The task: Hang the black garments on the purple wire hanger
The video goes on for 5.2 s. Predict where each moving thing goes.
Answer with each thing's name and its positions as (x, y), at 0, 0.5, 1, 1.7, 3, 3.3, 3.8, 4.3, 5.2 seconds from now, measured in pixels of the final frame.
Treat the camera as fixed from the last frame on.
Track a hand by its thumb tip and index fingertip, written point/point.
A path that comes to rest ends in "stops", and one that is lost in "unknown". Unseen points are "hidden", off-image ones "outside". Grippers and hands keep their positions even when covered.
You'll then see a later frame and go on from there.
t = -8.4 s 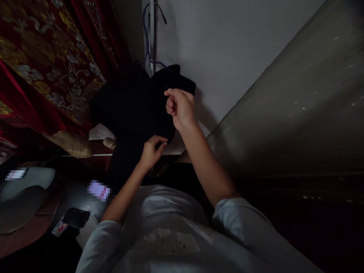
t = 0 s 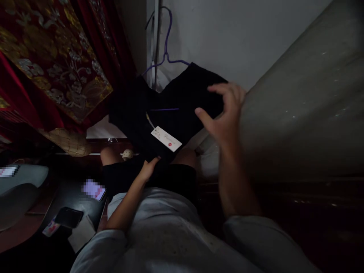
black garment: hidden (144, 115) (147, 117) (151, 114) (149, 117) (153, 116) (166, 111) (181, 112) (161, 104)
right hand: (194, 113)/(206, 93) (165, 125)/(162, 132) (156, 147)/(150, 150) (158, 152)/(155, 140) (157, 162)/(156, 165) (161, 106)/(160, 111) (191, 55)/(185, 63) (177, 77)/(175, 87) (155, 113)/(157, 116)

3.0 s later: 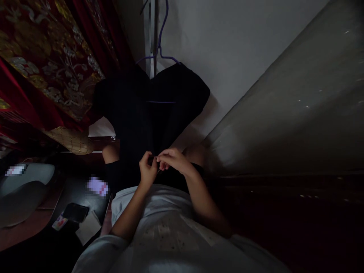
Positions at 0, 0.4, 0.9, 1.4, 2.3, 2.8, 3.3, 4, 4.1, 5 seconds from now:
black garment: (149, 114) (153, 112) (165, 106) (181, 107) (161, 99) (165, 105) (159, 141) (156, 130) (155, 130) (158, 117)
purple wire hanger: (159, 55) (159, 55) (159, 55) (159, 55) (159, 55) (159, 55) (159, 55) (159, 55) (159, 55) (161, 46)
left hand: (156, 157)/(155, 159) (156, 155)/(155, 154) (215, 145)/(214, 143) (208, 143)/(206, 140) (123, 65)/(121, 68) (110, 119)/(116, 121) (157, 130)/(156, 130) (140, 142)/(138, 144) (138, 141)/(136, 143) (129, 74)/(128, 76)
right hand: (158, 159)/(157, 162) (160, 101)/(160, 106) (190, 44)/(184, 53) (176, 69)/(174, 81) (155, 109)/(157, 112) (154, 139)/(156, 143) (152, 148)/(154, 137) (159, 99)/(159, 98) (161, 99)/(162, 99) (210, 88)/(219, 63)

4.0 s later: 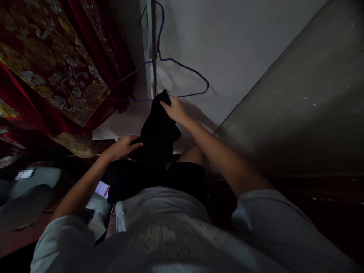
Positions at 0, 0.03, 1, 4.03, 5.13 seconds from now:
black garment: (158, 133) (157, 133) (159, 120) (181, 127) (152, 114)
purple wire hanger: (158, 63) (158, 63) (157, 56) (140, 65) (127, 53)
left hand: (143, 145)/(141, 147) (141, 144)/(139, 146) (129, 80)/(129, 82) (123, 51)/(152, 67) (80, 86)/(80, 69)
right hand: (160, 102)/(161, 101) (162, 102)/(163, 102) (211, 89)/(219, 64) (218, 140)/(197, 126) (197, 58)/(195, 68)

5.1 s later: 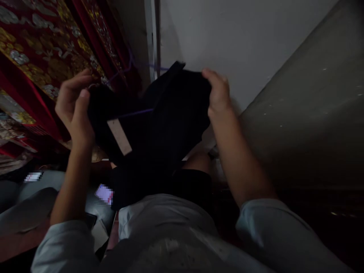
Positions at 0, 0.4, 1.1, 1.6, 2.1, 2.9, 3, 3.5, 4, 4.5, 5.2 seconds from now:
black garment: (156, 121) (160, 117) (153, 121) (153, 121) (161, 117) (150, 118) (153, 119) (153, 119) (177, 131) (162, 158) (168, 142)
purple wire hanger: (134, 67) (153, 74) stops
left hand: (93, 97)/(93, 82) (139, 120)/(129, 116) (153, 139)/(149, 140) (162, 147)/(161, 138) (163, 150)/(165, 153) (159, 138)/(158, 132) (155, 123)/(153, 114) (109, 65)/(116, 71) (139, 141)/(141, 146) (159, 140)/(160, 141) (141, 158)/(142, 157)
right hand: (200, 70)/(198, 79) (218, 76)/(215, 85) (160, 135)/(164, 139) (164, 144)/(166, 146) (162, 143)/(166, 156) (159, 75)/(162, 97) (159, 76)/(161, 99) (156, 113)/(157, 123) (173, 144)/(175, 151) (162, 151)/(162, 149) (179, 92)/(176, 96)

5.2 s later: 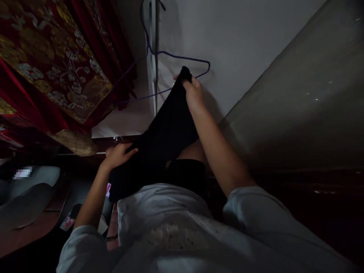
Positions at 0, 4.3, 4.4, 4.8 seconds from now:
black garment: (165, 133) (147, 101) (147, 107) (147, 111)
right hand: (177, 78)/(174, 82) (192, 80)/(203, 55) (190, 91)/(202, 61) (160, 135)/(164, 134)

